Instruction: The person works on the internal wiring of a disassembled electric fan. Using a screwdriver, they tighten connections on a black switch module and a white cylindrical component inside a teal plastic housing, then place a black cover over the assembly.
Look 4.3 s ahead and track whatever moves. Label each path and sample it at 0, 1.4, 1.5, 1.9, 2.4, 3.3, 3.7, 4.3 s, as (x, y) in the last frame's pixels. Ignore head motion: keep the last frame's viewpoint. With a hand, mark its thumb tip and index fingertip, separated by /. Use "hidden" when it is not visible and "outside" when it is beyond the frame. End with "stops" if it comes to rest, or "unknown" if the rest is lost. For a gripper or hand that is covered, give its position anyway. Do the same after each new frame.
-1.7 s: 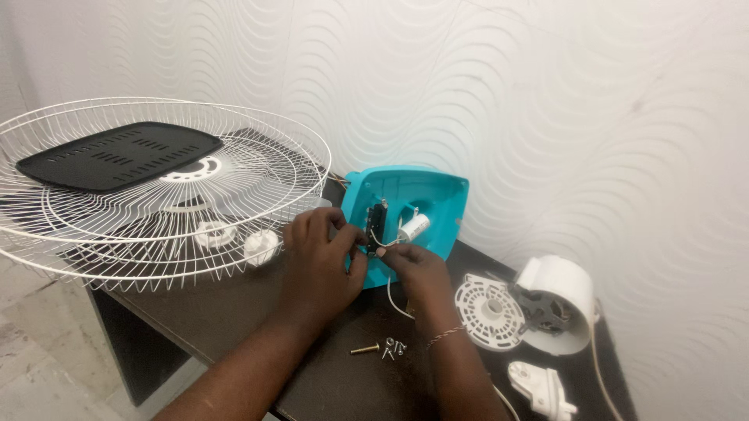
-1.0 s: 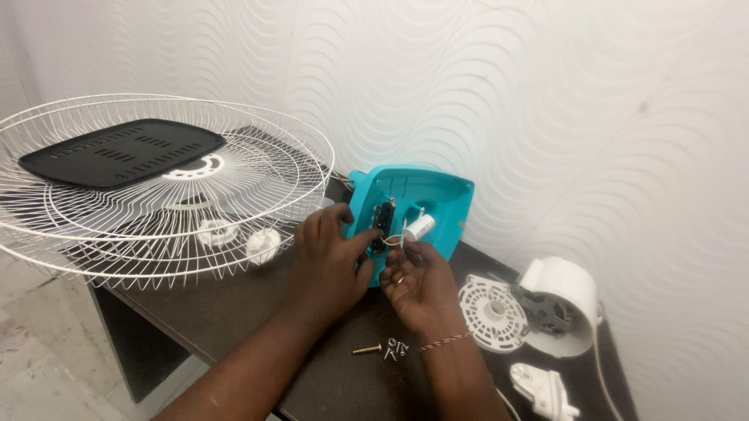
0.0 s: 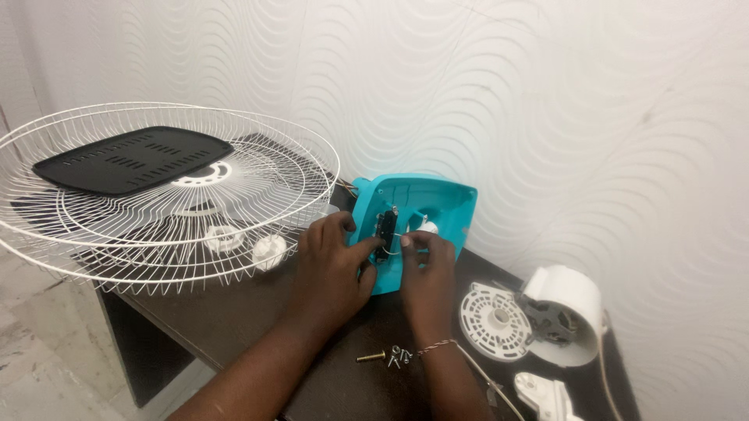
left hand: (368, 267)/(376, 243) (371, 244)/(366, 226) (370, 243)/(367, 223) (366, 251)/(363, 229) (366, 256)/(366, 227) (362, 248)/(343, 209) (371, 247)/(343, 208) (374, 251)/(344, 207)
right hand: (404, 240)/(409, 238) (383, 244)/(391, 240) (386, 242)/(394, 242) (397, 236)/(404, 236) (397, 235)/(396, 229) (402, 254)/(400, 243) (445, 250)/(439, 236) (497, 252)/(485, 244)

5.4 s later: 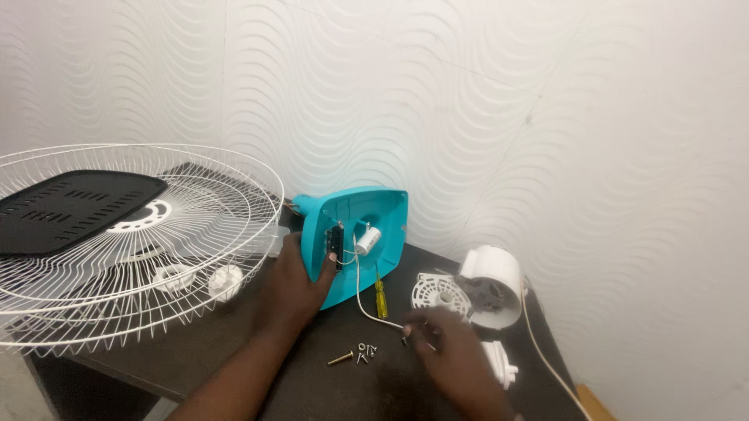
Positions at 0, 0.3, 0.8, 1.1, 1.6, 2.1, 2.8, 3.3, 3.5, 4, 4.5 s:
black vented plastic cover: (70, 210) (70, 210) (70, 210) (62, 211) (59, 199) (328, 197) (455, 242) (439, 217) (434, 221) (383, 248) (390, 241)
left hand: (333, 255)/(307, 240) (326, 259)/(297, 229) (160, 241)/(140, 210) (119, 253)/(92, 246) (129, 174)/(104, 170) (281, 150)/(270, 137) (326, 259)/(295, 221) (316, 247)/(305, 242) (312, 243)/(301, 239) (306, 240)/(296, 236) (300, 236)/(300, 236)
right hand: (409, 332)/(408, 318) (390, 353)/(386, 345) (399, 348)/(397, 332) (399, 344)/(399, 335) (401, 347)/(398, 333) (415, 308)/(431, 293) (472, 262)/(457, 246) (433, 264)/(416, 254) (447, 266)/(429, 260) (450, 256)/(439, 255) (460, 258)/(449, 258)

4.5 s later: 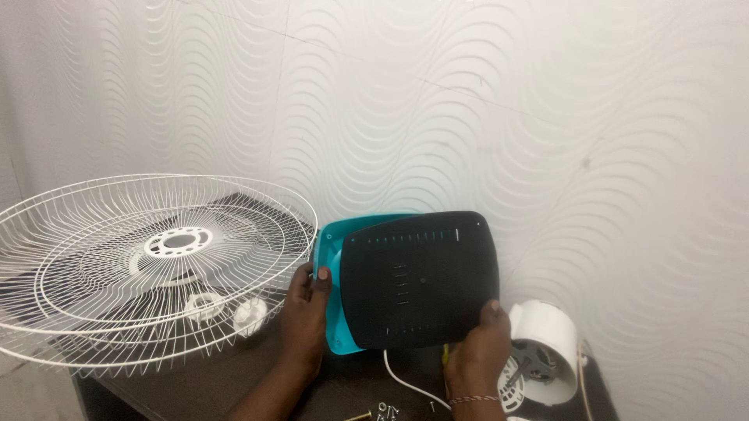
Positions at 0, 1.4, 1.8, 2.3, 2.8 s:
black vented plastic cover: (419, 280) (507, 272) (535, 251) (427, 288) (395, 294)
right hand: (497, 305)/(485, 303) (574, 324)/(555, 295) (574, 313)/(550, 289) (526, 267)/(522, 250) (360, 289)/(344, 276)

